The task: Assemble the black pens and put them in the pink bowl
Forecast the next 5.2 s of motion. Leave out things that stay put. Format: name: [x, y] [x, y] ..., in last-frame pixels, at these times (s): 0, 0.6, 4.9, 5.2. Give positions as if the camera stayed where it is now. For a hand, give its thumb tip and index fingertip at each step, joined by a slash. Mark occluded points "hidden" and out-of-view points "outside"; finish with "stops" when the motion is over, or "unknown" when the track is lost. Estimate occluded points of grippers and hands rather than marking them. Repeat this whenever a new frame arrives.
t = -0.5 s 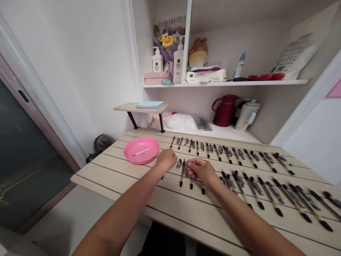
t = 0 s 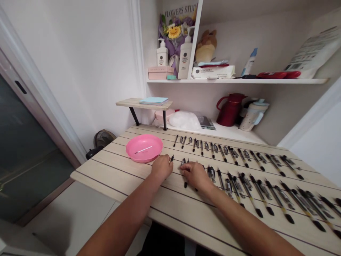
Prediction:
black pen with clear barrel: [170, 161] [171, 160] [177, 166] [177, 166]
black pen with clear barrel: [292, 168] [292, 168] [306, 158] [287, 149]
right hand: [184, 172]/[180, 172] [184, 170]/[182, 167] [305, 167]/[302, 169] [286, 163]/[283, 168]

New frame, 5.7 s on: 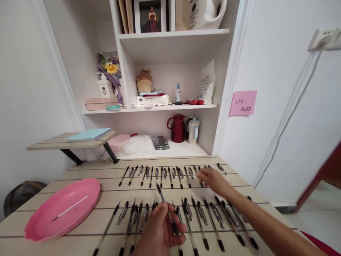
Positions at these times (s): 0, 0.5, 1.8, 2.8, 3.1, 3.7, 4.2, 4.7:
black pen with clear barrel: [166, 206] [170, 205] [169, 215] [173, 222] [174, 223] [173, 220] stops
small silver pen tip: hidden [224, 171] [184, 199] [186, 205] [186, 206] [184, 200] stops
left hand: [170, 201]/[172, 210] [169, 210]/[177, 215] [165, 223]/[175, 222] [170, 230]/[182, 230] [170, 229]/[183, 232] [170, 227]/[181, 224] stops
right hand: [200, 176]/[202, 183] [223, 172]/[225, 174] [186, 200]/[183, 186] [187, 205]/[183, 189] [188, 206]/[183, 189] [184, 202]/[180, 196] [182, 202]/[182, 201] [182, 203]/[179, 197]

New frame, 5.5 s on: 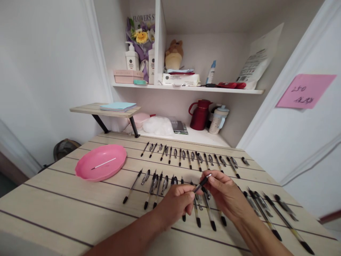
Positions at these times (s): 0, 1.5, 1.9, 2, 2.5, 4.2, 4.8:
black pen with clear barrel: [196, 189] [195, 181] [195, 183] [195, 185] [197, 220] [102, 170] [102, 170]
clear and black pen cap: [245, 161] [244, 157] [243, 155] [238, 155] [219, 182] hidden [115, 159]
small silver pen tip: [209, 175] [202, 169] [203, 171] [206, 171] hidden hidden hidden
left hand: [195, 194]/[204, 195] [192, 187]/[198, 193] [193, 189]/[199, 195] [194, 191]/[200, 197] [196, 223]/[205, 228] [124, 166]/[125, 161] [176, 232]/[181, 229]
right hand: [208, 178]/[207, 175] [241, 157]/[244, 160] [240, 155]/[242, 158] [237, 157]/[236, 157] [220, 188]/[214, 172] outside/[335, 233] [285, 224]/[293, 232]

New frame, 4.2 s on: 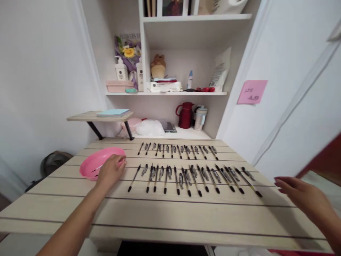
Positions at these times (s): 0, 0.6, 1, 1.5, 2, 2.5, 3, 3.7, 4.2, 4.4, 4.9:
black pen with clear barrel: [248, 182] [245, 178] [218, 175] [200, 189] [208, 188] [207, 193] [204, 190] [201, 185] stops
small silver pen tip: hidden hidden hidden hidden hidden [220, 177] [214, 177] [210, 173] stops
left hand: [127, 161]/[126, 158] [173, 198]/[177, 197] [210, 188]/[208, 186] [203, 183]/[206, 193] [208, 190]/[212, 200] [207, 197]/[213, 208] [204, 193]/[210, 203] [200, 189]/[207, 197] stops
right hand: [276, 181]/[275, 183] [249, 185]/[254, 190] [226, 186]/[226, 192] [254, 175]/[258, 172] unknown

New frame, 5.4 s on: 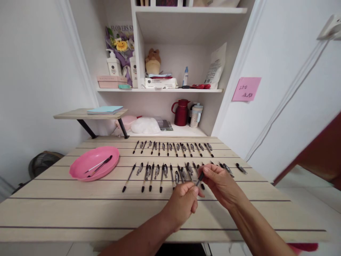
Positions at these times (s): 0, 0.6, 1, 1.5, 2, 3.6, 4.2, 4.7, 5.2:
black pen with clear barrel: [197, 185] [196, 184] [194, 183] [193, 182] [184, 181] [185, 176] [136, 154] [99, 164] [99, 164]
clear and black pen cap: [241, 169] [241, 169] [241, 169] [241, 169] hidden [189, 163] [143, 147] [125, 152] [107, 157]
small silver pen tip: [204, 171] [203, 169] [200, 169] [199, 168] [190, 167] hidden hidden hidden hidden
left hand: [197, 187]/[201, 197] [198, 186]/[201, 196] [196, 185]/[199, 195] [194, 184]/[197, 194] [185, 184]/[188, 192] [185, 179]/[190, 188] [133, 160]/[135, 160] [119, 159]/[120, 155] [170, 196]/[174, 193]
right hand: [204, 168]/[203, 172] [204, 168]/[202, 170] [201, 168]/[200, 171] [198, 168]/[195, 169] unknown

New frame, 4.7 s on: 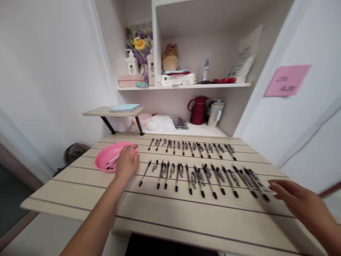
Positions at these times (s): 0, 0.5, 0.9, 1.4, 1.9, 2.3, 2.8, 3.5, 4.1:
black pen with clear barrel: [256, 184] [256, 184] [256, 181] [209, 180] [206, 182] [221, 195] stops
clear and black pen cap: [144, 148] [128, 152] stops
small silver pen tip: hidden hidden hidden hidden hidden [247, 174] [237, 178] [234, 178] [233, 176]
left hand: [139, 155]/[139, 150] [190, 197]/[194, 194] [202, 201]/[206, 201] [211, 176]/[214, 181] [208, 184]/[212, 192] [222, 201]/[227, 211] [221, 201]/[226, 212] [223, 200]/[227, 210] [224, 200]/[228, 211]

